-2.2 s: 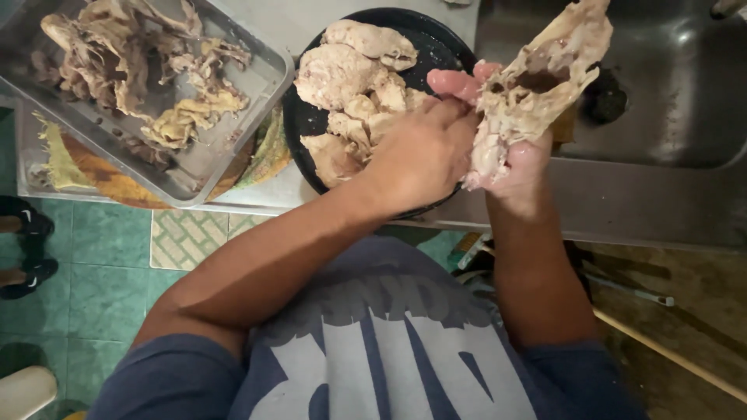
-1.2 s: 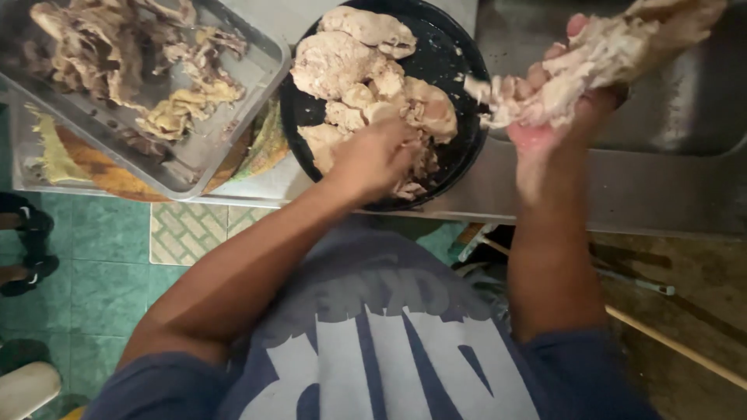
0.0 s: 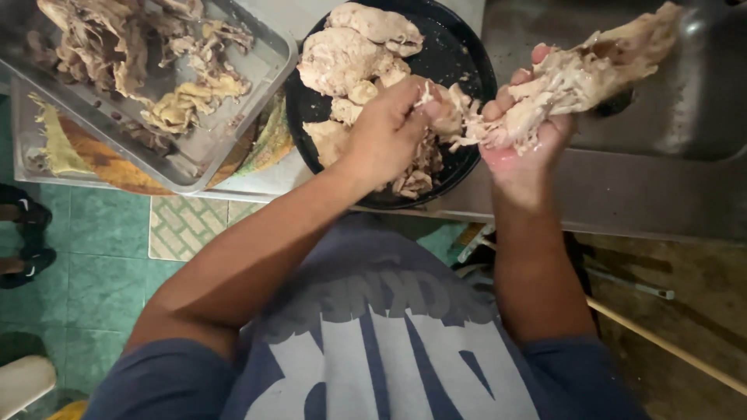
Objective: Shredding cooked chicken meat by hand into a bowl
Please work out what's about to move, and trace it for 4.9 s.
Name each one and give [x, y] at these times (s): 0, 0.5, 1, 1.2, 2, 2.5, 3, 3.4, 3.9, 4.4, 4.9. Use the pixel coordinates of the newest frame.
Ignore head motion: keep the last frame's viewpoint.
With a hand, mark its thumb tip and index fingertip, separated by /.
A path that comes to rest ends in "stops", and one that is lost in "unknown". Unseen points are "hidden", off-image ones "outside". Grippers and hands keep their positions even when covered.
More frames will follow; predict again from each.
long cooked chicken carcass piece: [572, 79] [560, 95] [569, 94] [562, 99] [577, 97] [591, 100] [572, 100] [574, 98] [580, 94] [535, 100] [467, 56]
small pale chicken scrap: hidden hidden hidden hidden hidden hidden hidden [459, 139] [424, 125] [437, 130] [375, 108]
left hand: [429, 103]/[442, 108] [458, 137]/[455, 128] [433, 140]/[426, 138] [428, 131]/[431, 116] [417, 152]/[424, 121] [451, 155]/[459, 145] [456, 143]/[454, 147] [442, 132]/[429, 137] [403, 128]/[417, 117] [426, 131]/[435, 136] [375, 95]/[377, 93]
right hand: [555, 79]/[538, 53] [536, 104]/[530, 65] [558, 102]/[539, 70] [550, 100]/[531, 74] [564, 107]/[535, 82] [569, 106]/[556, 81] [557, 109]/[545, 77] [556, 123]/[540, 74] [576, 100]/[550, 75] [534, 108]/[505, 87] [464, 47]/[432, 34]

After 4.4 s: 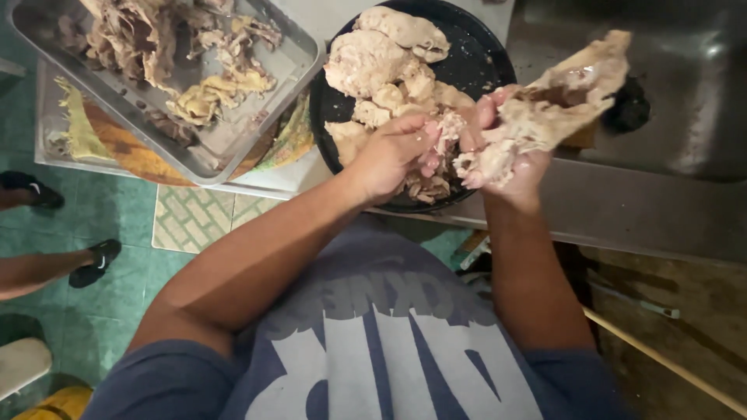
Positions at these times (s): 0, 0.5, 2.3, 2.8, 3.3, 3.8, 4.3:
long cooked chicken carcass piece: [546, 107] [479, 60] [541, 160] [537, 159] [546, 160] [536, 112] [504, 99]
small pale chicken scrap: [446, 133] [384, 109] hidden hidden [262, 90] hidden hidden
left hand: [435, 133]/[443, 139] [384, 95]/[387, 94] unknown
right hand: [545, 115]/[516, 93] [477, 51]/[445, 36] [526, 186]/[540, 113] [534, 189]/[547, 115] [574, 156]/[557, 113] [535, 114]/[508, 86] [460, 131]/[446, 110]

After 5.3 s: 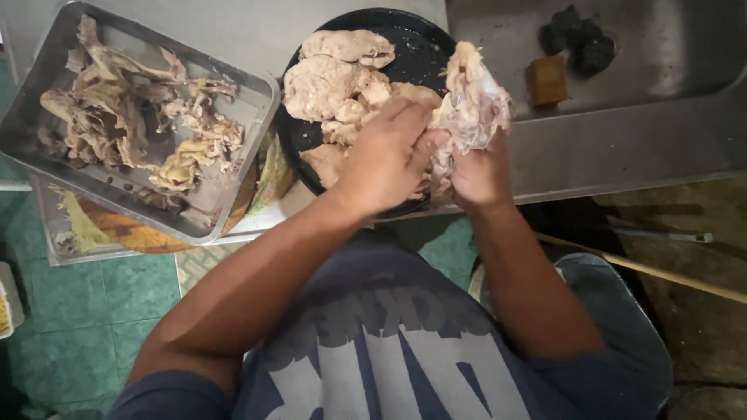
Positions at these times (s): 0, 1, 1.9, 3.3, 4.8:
long cooked chicken carcass piece: [472, 105] [437, 140] [424, 144] [436, 143] [476, 98]
left hand: [445, 139]/[435, 114] [413, 129]/[422, 107] [389, 118]/[400, 104] [399, 144]/[414, 122] [458, 155]/[437, 100]
right hand: [436, 131]/[441, 95] [445, 181]/[459, 137] [484, 143]/[438, 112] [429, 158]/[455, 121] [511, 94]/[454, 69]

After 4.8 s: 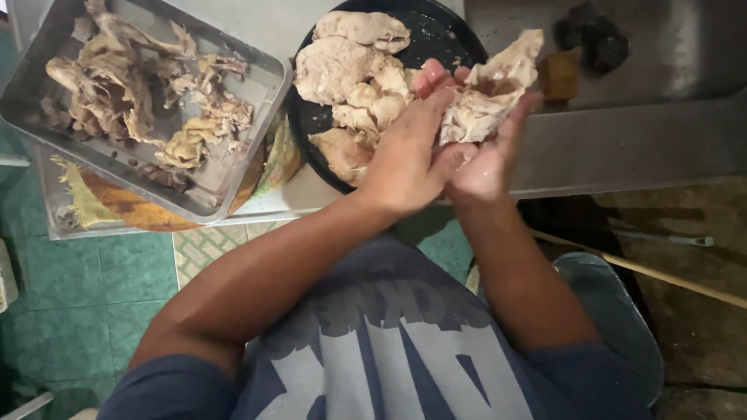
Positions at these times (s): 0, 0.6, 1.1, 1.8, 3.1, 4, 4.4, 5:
long cooked chicken carcass piece: [490, 93] [494, 101] [511, 79] [493, 74] [515, 70] [504, 80] [507, 84] [488, 83]
left hand: [468, 151]/[450, 94] [464, 146]/[459, 111] [443, 141]/[456, 135] [452, 140]/[451, 127] [448, 152]/[448, 132] [429, 130]/[434, 117] [445, 153]/[440, 126] [445, 132]/[449, 125]
right hand: [527, 91]/[469, 62] [530, 117]/[492, 70] [536, 93]/[491, 76] [472, 105]/[460, 76] [520, 65]/[493, 67] [475, 98]/[485, 74] [497, 109]/[482, 78] [483, 111]/[434, 71]

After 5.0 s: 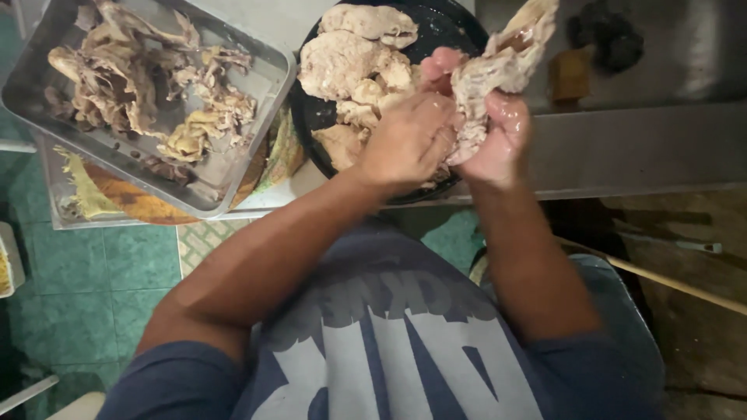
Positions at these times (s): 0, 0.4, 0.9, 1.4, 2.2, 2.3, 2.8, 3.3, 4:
long cooked chicken carcass piece: [497, 72] [504, 62] [416, 74] [246, 71] [180, 87] stops
large chicken carcass with skin and leg bone: [111, 72] [111, 72] [111, 72] [111, 72] [252, 76] [243, 76] [234, 84] [228, 82] [101, 105]
left hand: [452, 123]/[455, 116] [435, 143]/[439, 130] [419, 152]/[408, 103] [348, 151]/[325, 113] [219, 64]/[217, 64] [228, 71]/[232, 75] [263, 104]/[262, 95] [241, 135]/[238, 136] [318, 87]/[334, 67]
right hand: [491, 100]/[443, 59] [506, 77]/[481, 48] [450, 95]/[448, 62] [315, 72]/[333, 48] [302, 127]/[305, 85] [292, 121]/[305, 88] [298, 124]/[267, 71] [297, 121]/[279, 90] [359, 115]/[354, 94]

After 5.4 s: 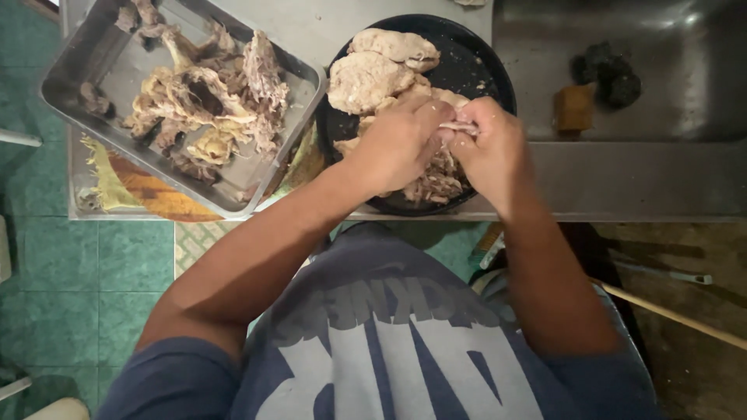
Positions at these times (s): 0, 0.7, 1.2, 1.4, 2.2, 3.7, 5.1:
large chicken carcass with skin and leg bone: [196, 93] [196, 93] [196, 93] [196, 93] [196, 93] [196, 93] [254, 96]
small strip of chicken meat on a thin bone: [458, 126] [455, 122] [469, 121] [497, 120] [456, 116] [360, 150] hidden
left hand: [438, 133]/[447, 121] [406, 111]/[423, 113] [452, 131]/[456, 122] [436, 129]/[446, 115] [424, 108]/[433, 104] [345, 150]/[345, 143] [304, 77]/[300, 73]
right hand: [449, 131]/[460, 124] [484, 116]/[477, 111] [486, 111]/[480, 103] [505, 104]/[499, 100] [467, 124]/[464, 103] [372, 144]/[363, 132] [324, 115]/[346, 65]

